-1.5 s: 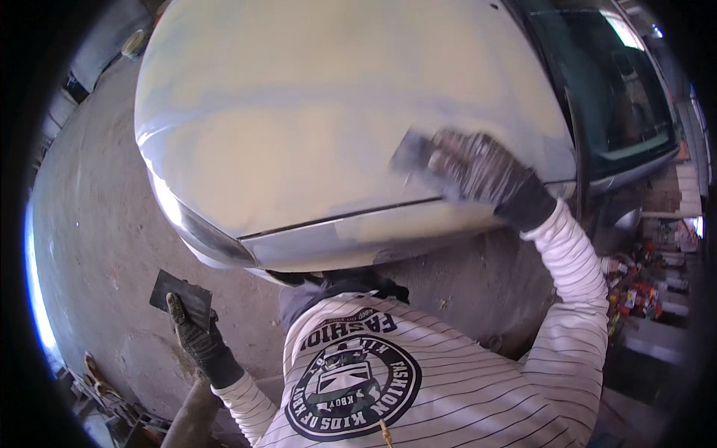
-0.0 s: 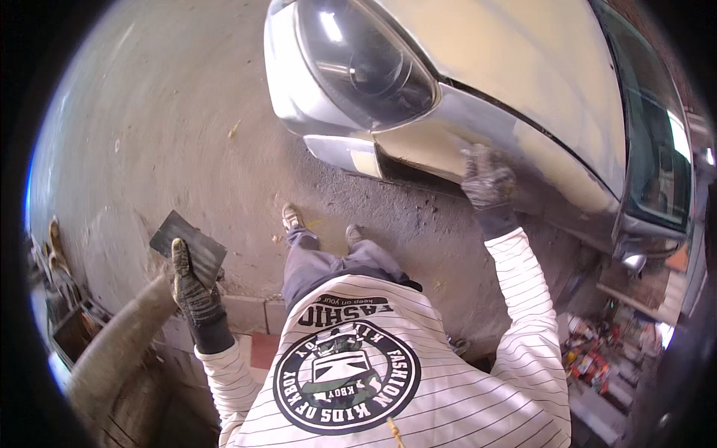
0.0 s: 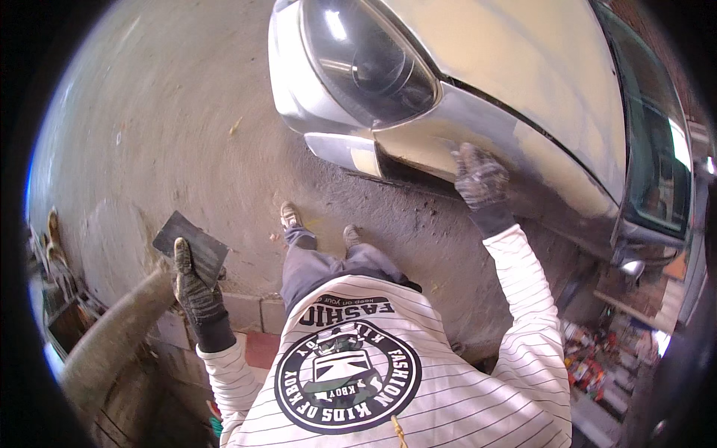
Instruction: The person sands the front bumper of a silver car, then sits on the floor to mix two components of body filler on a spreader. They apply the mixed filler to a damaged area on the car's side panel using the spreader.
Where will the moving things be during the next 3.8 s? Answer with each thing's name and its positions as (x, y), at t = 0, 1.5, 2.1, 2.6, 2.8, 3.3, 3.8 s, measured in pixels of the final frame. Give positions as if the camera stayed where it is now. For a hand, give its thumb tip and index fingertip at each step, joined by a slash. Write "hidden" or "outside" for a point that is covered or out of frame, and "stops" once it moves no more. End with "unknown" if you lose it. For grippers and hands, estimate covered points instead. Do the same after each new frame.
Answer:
dark rectangular metal spreader: (190, 248) (278, 321) (280, 318) (277, 315) (279, 315) (289, 313) (299, 307)
thin grey metal spreader: (463, 158) (399, 117) (385, 126) (395, 131) (401, 130) (400, 130) (403, 141)
left hand: (183, 235)/(198, 231) (271, 330)/(269, 315) (274, 328)/(270, 314) (274, 324)/(270, 311) (276, 325)/(270, 310) (282, 318)/(282, 302) (289, 307)/(300, 299)
right hand: (466, 149)/(471, 146) (404, 134)/(410, 120) (394, 130)/(397, 115) (403, 136)/(407, 121) (403, 138)/(413, 123) stops

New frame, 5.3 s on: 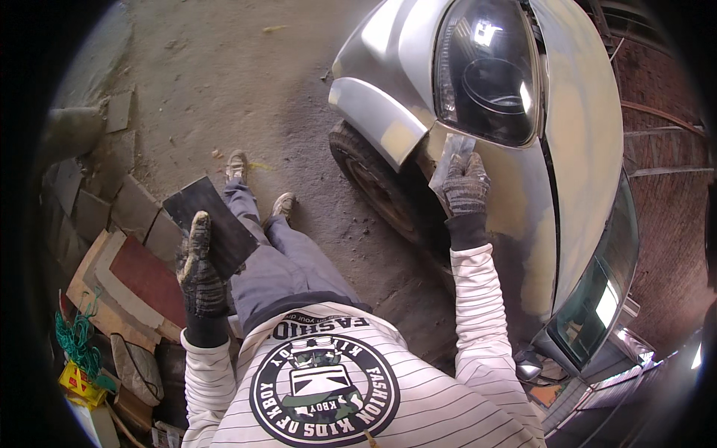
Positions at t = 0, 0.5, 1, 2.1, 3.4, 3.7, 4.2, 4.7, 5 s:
dark rectangular metal spreader: (211, 227) (209, 207) (188, 165) (187, 151) (185, 164) (186, 167) (187, 174) (192, 177) (190, 172)
thin grey metal spreader: (451, 159) (434, 160) (419, 151) (460, 176) (430, 159) (426, 156) (433, 156) (436, 144) (432, 145)
left hand: (203, 230)/(212, 213) (200, 204)/(212, 191) (177, 160)/(190, 151) (176, 140)/(191, 139) (170, 158)/(185, 149) (171, 163)/(184, 151) (173, 171)/(188, 161) (177, 179)/(193, 163) (174, 166)/(190, 159)
right hand: (456, 155)/(463, 157) (442, 154)/(453, 158) (427, 150)/(436, 152) (462, 172)/(475, 175) (433, 157)/(442, 159) (433, 151)/(442, 150) (437, 153)/(443, 161) (437, 153)/(444, 156) (424, 154)/(436, 154)

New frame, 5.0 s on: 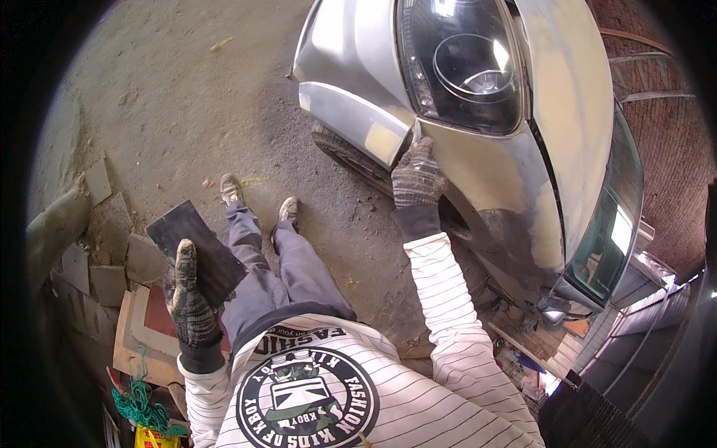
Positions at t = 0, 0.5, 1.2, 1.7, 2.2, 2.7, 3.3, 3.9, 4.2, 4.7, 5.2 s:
dark rectangular metal spreader: (197, 252) (180, 243) (190, 248) (187, 243) (192, 251) (205, 266) (236, 278) (108, 238) (60, 212) hidden hidden
thin grey metal spreader: (417, 137) (415, 142) (422, 143) (417, 142) (413, 146) (424, 167) (419, 147) (239, 183) (108, 239) hidden hidden
left hand: (182, 255)/(192, 239) (168, 248)/(177, 232) (176, 258)/(183, 236) (172, 246)/(183, 229) (178, 259)/(182, 239) (194, 276)/(198, 253) (229, 281)/(235, 265) (119, 245)/(114, 223) (72, 218)/(64, 197) unknown
right hand: (411, 148)/(423, 145) (411, 152)/(419, 152) (421, 153)/(433, 150) (414, 155)/(429, 143) (409, 156)/(422, 155) (430, 165)/(443, 156) (420, 152)/(432, 134) (148, 271)/(120, 235) (101, 222)/(89, 196) unknown

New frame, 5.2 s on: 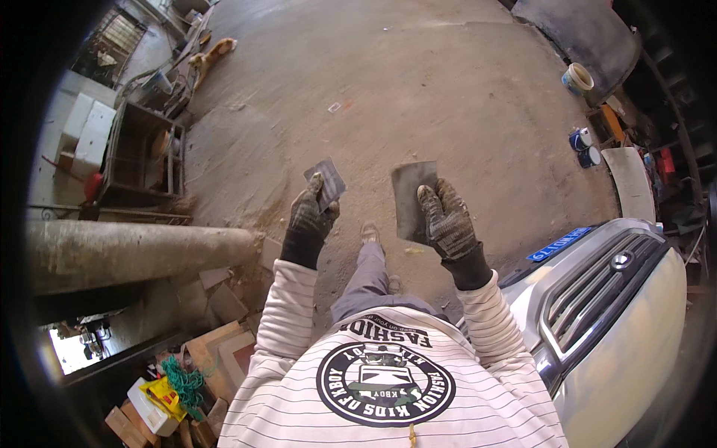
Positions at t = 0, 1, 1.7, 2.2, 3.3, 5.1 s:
dark rectangular metal spreader: (325, 185) (497, 77) (563, 60) (587, 38) (642, 85) (619, 139)
thin grey metal spreader: (414, 202) (531, 73) (570, 51) (602, 50) (644, 90) (616, 134)
left hand: (321, 176)/(330, 182) (501, 81)/(506, 83) (563, 47)/(560, 55) (585, 29)/(585, 36) (642, 83)/(643, 89) (619, 139)/(618, 142)
right hand: (420, 197)/(421, 186) (529, 78)/(543, 77) (571, 58)/(574, 61) (594, 47)/(602, 50) (651, 109)/(654, 107) (615, 131)/(614, 132)

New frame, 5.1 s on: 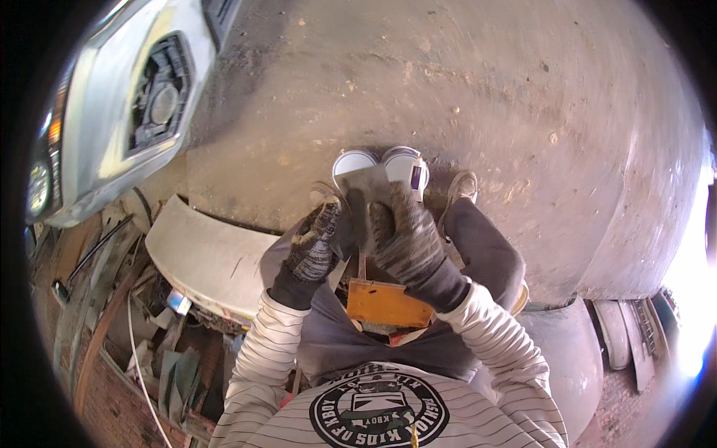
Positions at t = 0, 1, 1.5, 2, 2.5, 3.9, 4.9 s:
dark rectangular metal spreader: (343, 224) (359, 285) (368, 311) (349, 258) (348, 270) (325, 251) (356, 292)
thin grey metal spreader: (365, 202) (388, 252) (371, 287) (395, 233) (390, 266) (359, 276) (416, 272)
left hand: (343, 230)/(339, 201) (363, 292)/(362, 284) (351, 309)/(360, 305) (351, 282)/(346, 262) (349, 284)/(349, 273) (337, 270)/(330, 255) (335, 288)/(327, 283)
right hand: (378, 207)/(380, 190) (376, 270)/(394, 239) (374, 296)/(383, 281) (391, 249)/(399, 228) (373, 276)/(389, 256) (370, 277)/(371, 263) (416, 287)/(421, 267)

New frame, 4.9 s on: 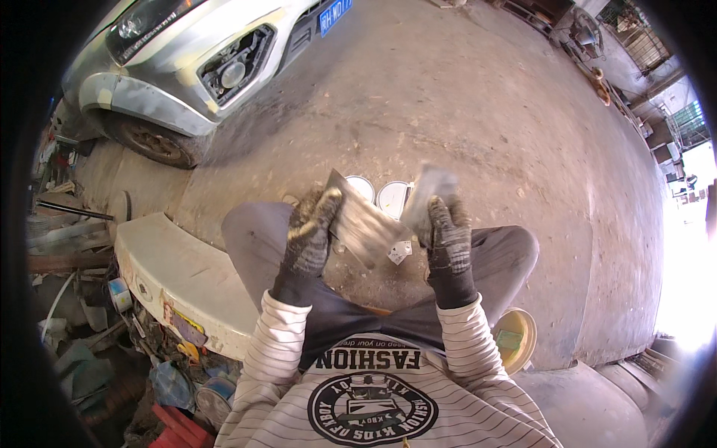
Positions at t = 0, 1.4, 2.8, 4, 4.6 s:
dark rectangular metal spreader: (363, 222) (357, 226) (358, 206) (369, 228) (351, 223)
thin grey metal spreader: (429, 196) (422, 227) (391, 224) (391, 243) (386, 244)
left hand: (337, 221)/(337, 190) (366, 251)/(361, 228) (372, 239)/(370, 223) (372, 251)/(365, 231) (367, 248)/(361, 229)
right hand: (430, 213)/(432, 196) (407, 239)/(399, 221) (395, 255)/(394, 225) (398, 277)/(388, 260) (396, 276)/(383, 256)

